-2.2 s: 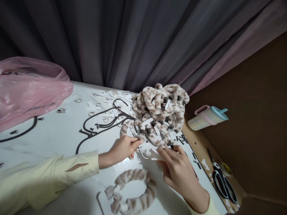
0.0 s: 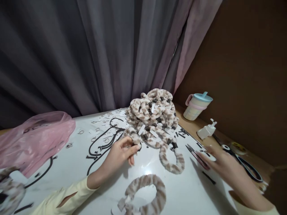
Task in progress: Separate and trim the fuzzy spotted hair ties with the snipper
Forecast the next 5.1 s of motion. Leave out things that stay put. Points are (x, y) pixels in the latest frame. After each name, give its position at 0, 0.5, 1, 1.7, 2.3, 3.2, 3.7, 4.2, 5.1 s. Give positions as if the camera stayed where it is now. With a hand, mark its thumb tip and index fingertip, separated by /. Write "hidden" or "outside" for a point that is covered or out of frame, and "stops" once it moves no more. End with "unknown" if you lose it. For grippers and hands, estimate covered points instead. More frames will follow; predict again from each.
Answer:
pink thread snipper: (198, 157) (200, 146) (186, 127) (150, 152) (150, 151) (150, 152) (149, 151) (151, 150) (148, 151)
fuzzy spotted hair tie with black ends: (132, 137) (121, 140) (129, 155) (132, 147) (131, 145) (131, 152) (131, 146) (131, 146) (132, 152)
left hand: (141, 146)/(135, 149) (135, 148)/(134, 151) (131, 132)/(129, 139) (134, 138)/(134, 134) (133, 137)/(134, 137) (137, 139)/(136, 142) (137, 140)/(134, 141) (137, 138)/(135, 138) (137, 139)/(133, 153)
right hand: (200, 150)/(205, 152) (203, 154)/(201, 154) (176, 132)/(180, 129) (143, 154)/(146, 156) (143, 153)/(145, 156) (144, 154)/(145, 155) (146, 154)/(144, 151) (146, 152)/(146, 150) (147, 154)/(144, 146)

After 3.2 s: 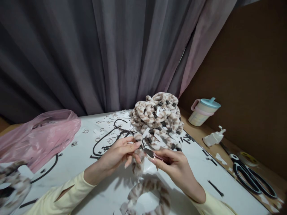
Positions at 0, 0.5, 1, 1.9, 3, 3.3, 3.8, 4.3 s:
pink thread snipper: (154, 156) (154, 155) (155, 154) (152, 154) (145, 150) (142, 145) (147, 146) (152, 139)
fuzzy spotted hair tie with black ends: (138, 155) (138, 149) (137, 149) (138, 155) (139, 151) (137, 145) (137, 148) (139, 145)
left hand: (144, 142)/(143, 145) (144, 143)/(140, 144) (144, 141)/(141, 141) (143, 142)/(139, 156) (140, 139)/(142, 151) (138, 136)/(139, 148) (137, 134)/(136, 149) (139, 133)/(140, 144)
right hand: (151, 158)/(151, 159) (152, 158)/(150, 154) (152, 156)/(152, 154) (154, 159)/(151, 150) (146, 153)/(145, 157) (142, 148)/(143, 155) (146, 148)/(150, 156) (153, 143)/(154, 146)

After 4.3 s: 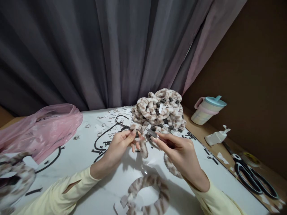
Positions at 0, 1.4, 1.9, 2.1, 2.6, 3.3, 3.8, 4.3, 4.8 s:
pink thread snipper: (154, 135) (148, 141) (148, 143) (148, 143) (143, 142) (145, 141) (144, 141) (141, 143) (140, 142)
left hand: (141, 129)/(141, 141) (140, 130)/(136, 146) (140, 129)/(136, 143) (139, 130)/(135, 147) (138, 131)/(135, 147) (138, 128)/(137, 141) (138, 129)/(140, 138) (138, 129)/(140, 140) (138, 131)/(138, 142)
right hand: (155, 140)/(156, 142) (149, 146)/(148, 141) (149, 147)/(149, 147) (149, 147)/(149, 147) (143, 144)/(143, 150) (146, 144)/(146, 145) (145, 144)/(146, 148) (143, 146)/(143, 150) (140, 145)/(141, 153)

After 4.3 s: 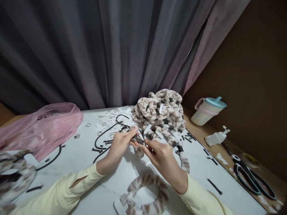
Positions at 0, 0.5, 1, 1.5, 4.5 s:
pink thread snipper: (142, 142) (140, 142) (182, 150) (199, 167) (204, 177)
fuzzy spotted hair tie with black ends: (137, 144) (136, 141) (127, 162) (129, 165) hidden
left hand: (139, 129)/(140, 140) (138, 131)/(138, 142) (121, 144)/(122, 156) (125, 153)/(117, 159) unknown
right hand: (143, 145)/(143, 149) (140, 145)/(142, 153) (185, 154)/(184, 152) (197, 169)/(197, 164) unknown

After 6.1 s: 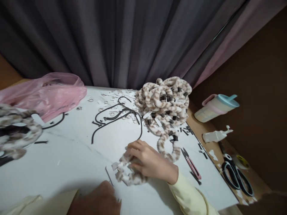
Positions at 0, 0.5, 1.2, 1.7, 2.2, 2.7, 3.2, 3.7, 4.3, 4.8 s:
fuzzy spotted hair tie with white ends: (132, 168) (133, 171) (123, 162) (124, 164) (116, 162) (132, 146) (129, 144) (127, 143) (125, 141) (124, 142)
left hand: (112, 207)/outside (118, 184)/(102, 197) (121, 148)/(122, 153) (117, 158)/(122, 160) (119, 133)/(127, 154) (139, 129)/(137, 132) (139, 132)/(128, 137) (138, 132)/(127, 135) (140, 129)/(140, 131) (142, 130)/(137, 136)
right hand: (131, 164)/(127, 156) (126, 153)/(123, 155) (132, 140)/(130, 140) (130, 150)/(122, 146) (131, 147)/(124, 149) (142, 139)/(140, 138) (137, 140)/(139, 145) (143, 139)/(141, 145) (145, 134)/(146, 143) (144, 134)/(145, 142)

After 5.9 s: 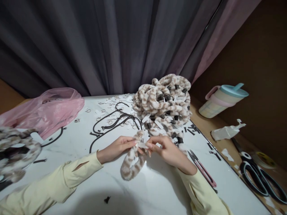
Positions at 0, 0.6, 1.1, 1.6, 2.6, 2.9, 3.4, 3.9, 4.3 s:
fuzzy spotted hair tie with white ends: (134, 158) (132, 157) (131, 157) (130, 159) (132, 162) (133, 163) (133, 166) (134, 165) (134, 162)
left hand: (139, 142)/(142, 150) (138, 141)/(139, 139) (136, 139)/(132, 148) (135, 139)/(129, 147) (135, 141)/(132, 151) (139, 147)/(135, 151) (138, 152)/(136, 156) (135, 152)/(138, 146) (134, 151)/(135, 145)
right hand: (147, 143)/(149, 155) (142, 143)/(140, 149) (140, 141)/(136, 141) (138, 149)/(135, 151) (137, 141)/(137, 139) (138, 143)/(138, 139) (137, 148)/(136, 134) (138, 148)/(138, 139) (139, 146)/(142, 135)

